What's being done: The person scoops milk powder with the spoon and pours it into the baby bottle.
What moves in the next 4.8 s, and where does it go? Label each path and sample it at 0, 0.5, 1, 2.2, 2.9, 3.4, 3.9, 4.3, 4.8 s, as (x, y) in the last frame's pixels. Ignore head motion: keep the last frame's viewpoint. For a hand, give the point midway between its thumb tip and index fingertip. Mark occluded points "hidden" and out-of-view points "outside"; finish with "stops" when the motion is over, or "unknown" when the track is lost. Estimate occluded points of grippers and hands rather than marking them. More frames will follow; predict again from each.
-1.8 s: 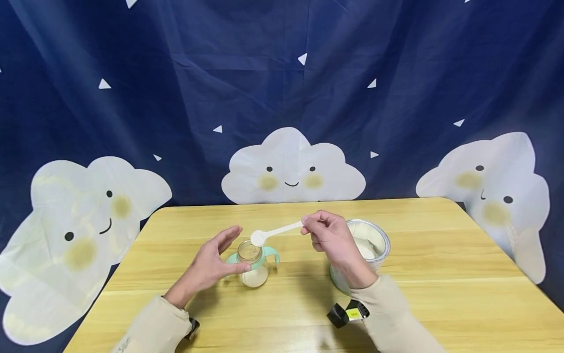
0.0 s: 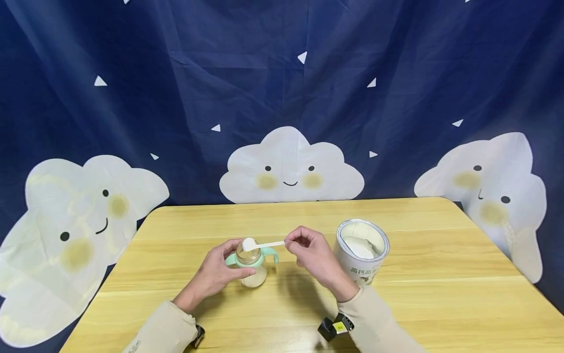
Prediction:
white plastic measuring spoon: (264, 245) (264, 247) (265, 247) (282, 239) (305, 233) (320, 230) (334, 229) (349, 227) (364, 229)
right hand: (285, 246) (285, 250) (285, 248) (307, 230) (331, 224) (348, 222) (362, 222) (377, 219) (392, 222)

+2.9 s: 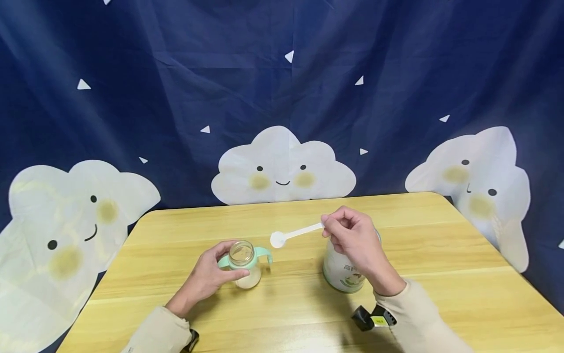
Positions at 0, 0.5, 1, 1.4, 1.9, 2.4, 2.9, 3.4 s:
white plastic measuring spoon: (296, 233) (312, 229) (325, 228) (340, 226) (355, 227) (365, 229) (362, 233) (362, 237)
right hand: (322, 224) (339, 221) (353, 220) (367, 218) (382, 220) (390, 222) (383, 225) (377, 228)

